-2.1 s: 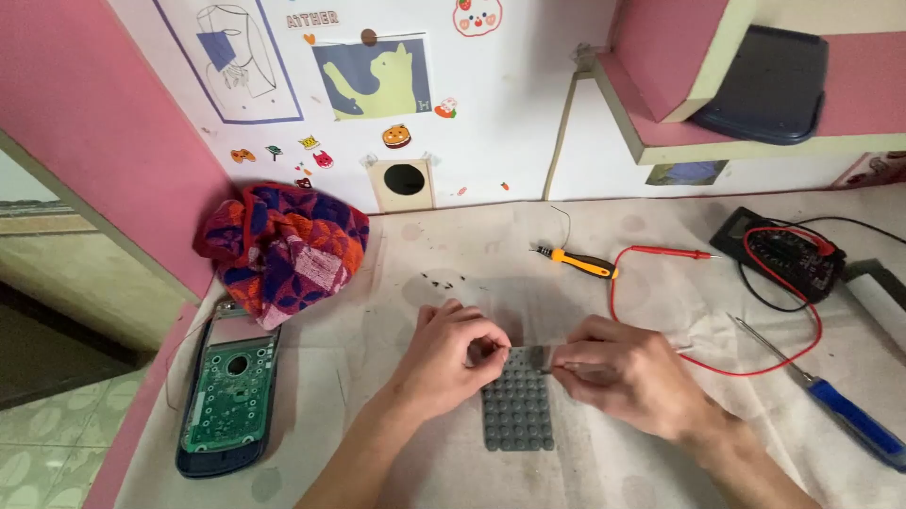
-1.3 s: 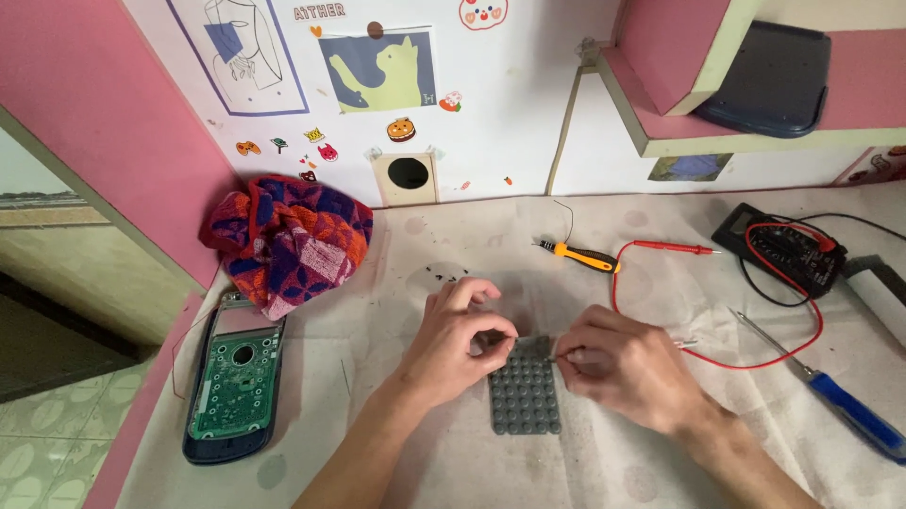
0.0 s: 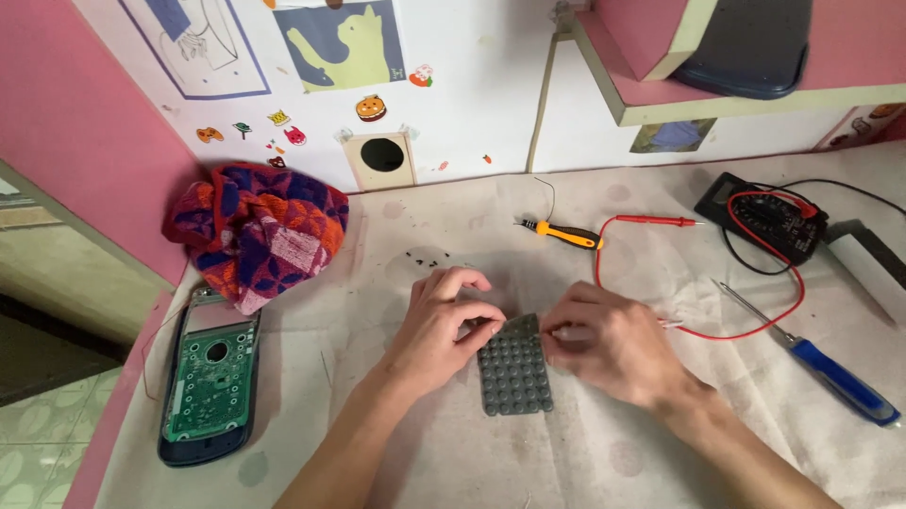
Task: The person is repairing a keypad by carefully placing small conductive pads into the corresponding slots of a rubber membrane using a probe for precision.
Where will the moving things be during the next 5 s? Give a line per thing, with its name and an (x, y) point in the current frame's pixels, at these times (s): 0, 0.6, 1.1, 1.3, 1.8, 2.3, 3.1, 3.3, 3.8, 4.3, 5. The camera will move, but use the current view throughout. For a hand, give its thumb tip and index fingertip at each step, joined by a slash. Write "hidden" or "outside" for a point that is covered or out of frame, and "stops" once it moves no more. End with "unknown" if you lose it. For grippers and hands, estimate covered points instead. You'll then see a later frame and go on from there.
gray rubber keypad membrane: (512, 366) (514, 367) (519, 362) (520, 362) (522, 361) (528, 356) (523, 360) stops
thin white probe stick: (609, 329) (603, 328) (604, 330) (601, 331) (594, 332) (597, 327) (589, 336) (583, 338) stops
right hand: (546, 346)/(545, 336) (549, 342)/(542, 332) (547, 338)/(540, 333) (542, 339)/(540, 334) (531, 340)/(532, 334) (539, 327)/(538, 322) (529, 338)/(527, 337) (524, 348)/(520, 342) (528, 344)/(525, 336) (521, 344)/(518, 339) (521, 349)/(517, 347)

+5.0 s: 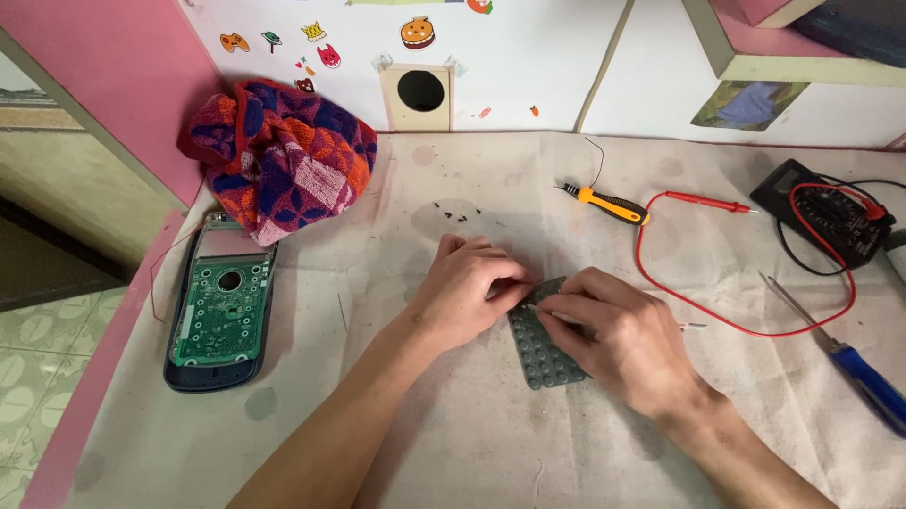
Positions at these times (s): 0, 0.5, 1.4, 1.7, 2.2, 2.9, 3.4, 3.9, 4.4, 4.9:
thin white probe stick: (616, 317) (616, 320) (605, 320) (602, 325) (618, 318) (631, 318) (632, 318) (640, 317) (652, 315) (649, 320)
right hand: (550, 317)/(546, 314) (545, 324)/(544, 319) (534, 325)/(533, 330) (533, 331)/(530, 335) (543, 321)/(543, 320) (556, 323)/(554, 328) (560, 329)/(562, 336) (568, 328)/(570, 337) (578, 327)/(577, 334) (582, 327)/(587, 337)

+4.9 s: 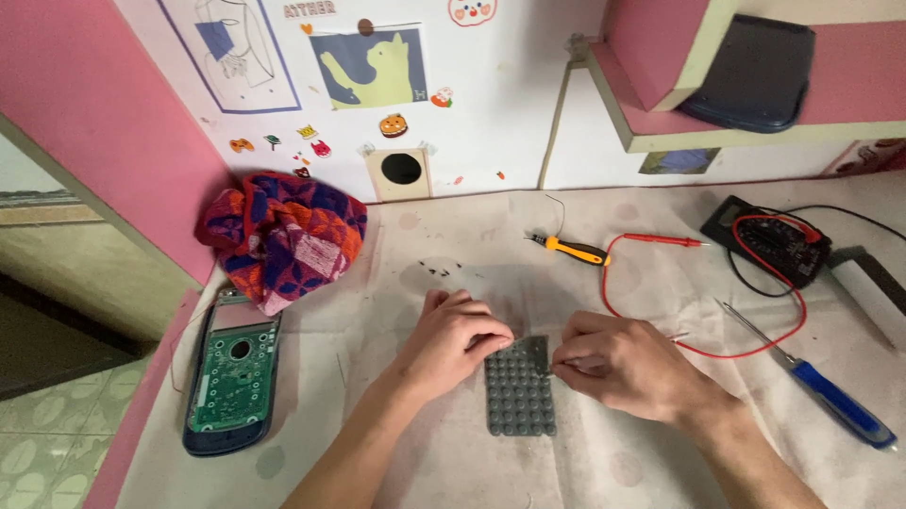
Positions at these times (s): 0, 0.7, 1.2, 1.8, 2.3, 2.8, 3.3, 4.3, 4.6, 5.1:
right hand: (557, 366)/(563, 376) (560, 375)/(557, 367) (562, 375)/(553, 366) (567, 375)/(562, 370) (558, 377)/(553, 373) (541, 375)/(548, 377) (550, 371)/(554, 372) (557, 362)/(561, 365) (559, 358)/(557, 363) (549, 380)/(552, 370)

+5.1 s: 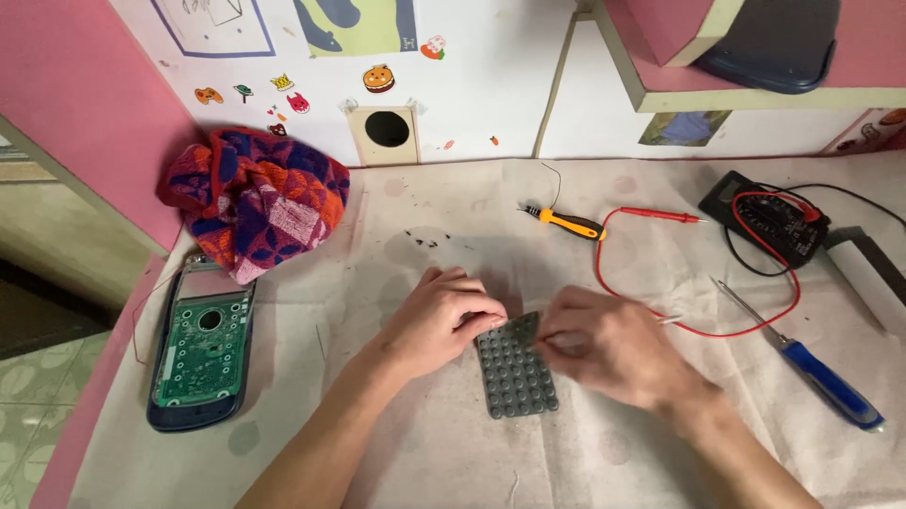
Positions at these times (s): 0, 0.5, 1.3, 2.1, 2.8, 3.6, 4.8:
thin white probe stick: (606, 334) (593, 334) (609, 324) (592, 334) (581, 336) (570, 329) (586, 333)
left hand: (500, 318)/(502, 325) (501, 317)/(495, 328) (501, 318)/(498, 327) (500, 318)/(499, 327) (500, 318)/(493, 328) (489, 397)/(489, 333) (492, 395)/(492, 331)
right hand: (539, 355)/(543, 345) (532, 353)/(532, 346) (543, 344)/(545, 338) (529, 357)/(529, 348) (522, 366)/(521, 363) (511, 353)/(504, 345) (527, 356)/(522, 349)

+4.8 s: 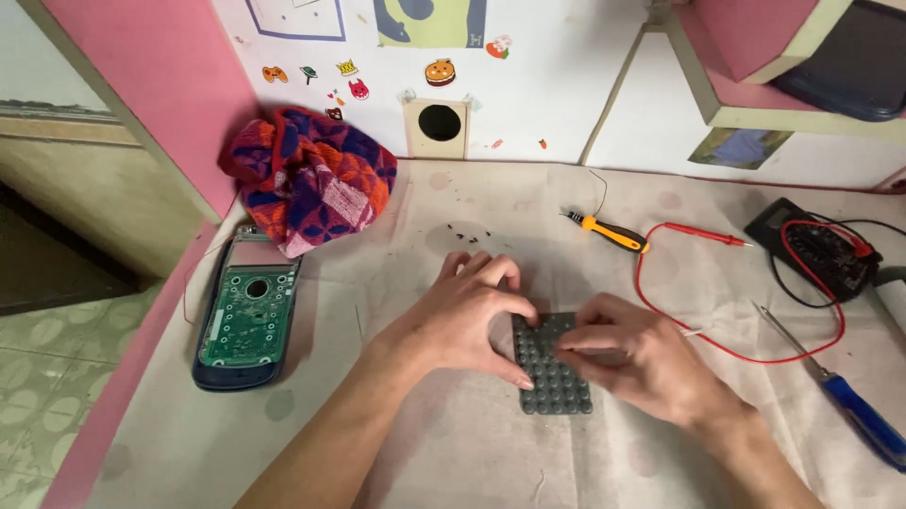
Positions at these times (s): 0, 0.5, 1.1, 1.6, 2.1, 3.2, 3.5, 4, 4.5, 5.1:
thin white probe stick: (626, 342) (638, 339) (633, 344) (636, 345) (630, 340) (607, 345) (637, 343) (660, 342) (667, 335) (643, 321)
left hand: (523, 393)/(527, 330) (523, 393)/(526, 331) (523, 396)/(530, 331) (522, 396)/(529, 330) (522, 394)/(529, 330) (528, 396)/(521, 326) (525, 397)/(527, 326) (521, 394)/(531, 333) (523, 331)/(530, 312) (529, 321)/(527, 319)
right hand: (562, 359)/(558, 351) (575, 356)/(569, 352) (568, 360)/(565, 354) (570, 360)/(569, 362) (569, 355)/(561, 343) (546, 366)/(545, 361) (571, 365)/(570, 360) (592, 358)/(593, 361) (595, 346)/(598, 343) (578, 328)/(577, 319)

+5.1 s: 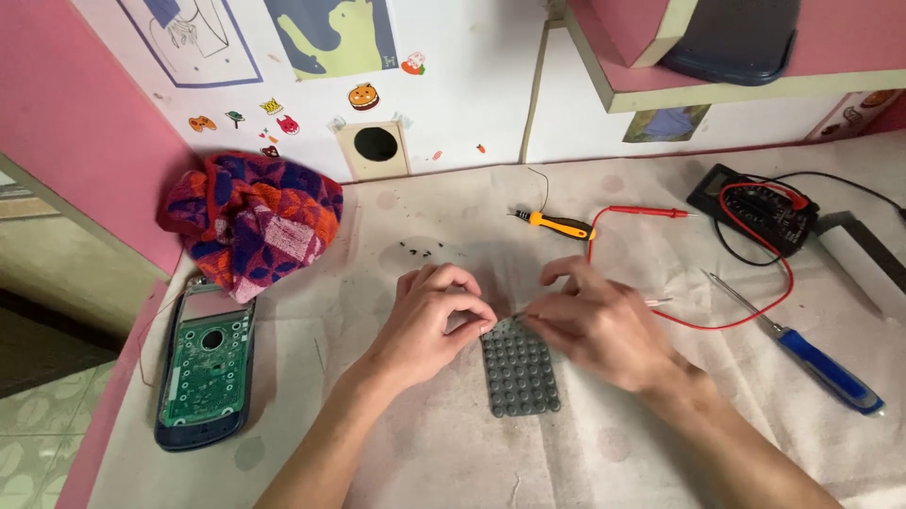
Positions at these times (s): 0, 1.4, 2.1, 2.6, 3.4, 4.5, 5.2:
gray rubber keypad membrane: (518, 366) (503, 345) (502, 343) (505, 346) (503, 344) (505, 347) (499, 377)
thin white probe stick: (595, 308) (579, 326) (587, 319) (556, 327) (604, 310) (598, 306) (584, 324)
left hand: (488, 327)/(486, 325) (481, 302)/(483, 299) (477, 299)/(478, 295) (477, 300)/(481, 299) (475, 297)/(476, 308) (464, 311)/(468, 311) (468, 326)/(465, 325)
right hand: (535, 325)/(533, 316) (526, 348)/(519, 346) (525, 325)/(519, 318) (492, 345)/(493, 337) (540, 324)/(538, 323) (538, 317)/(534, 312) (532, 347)/(522, 347)

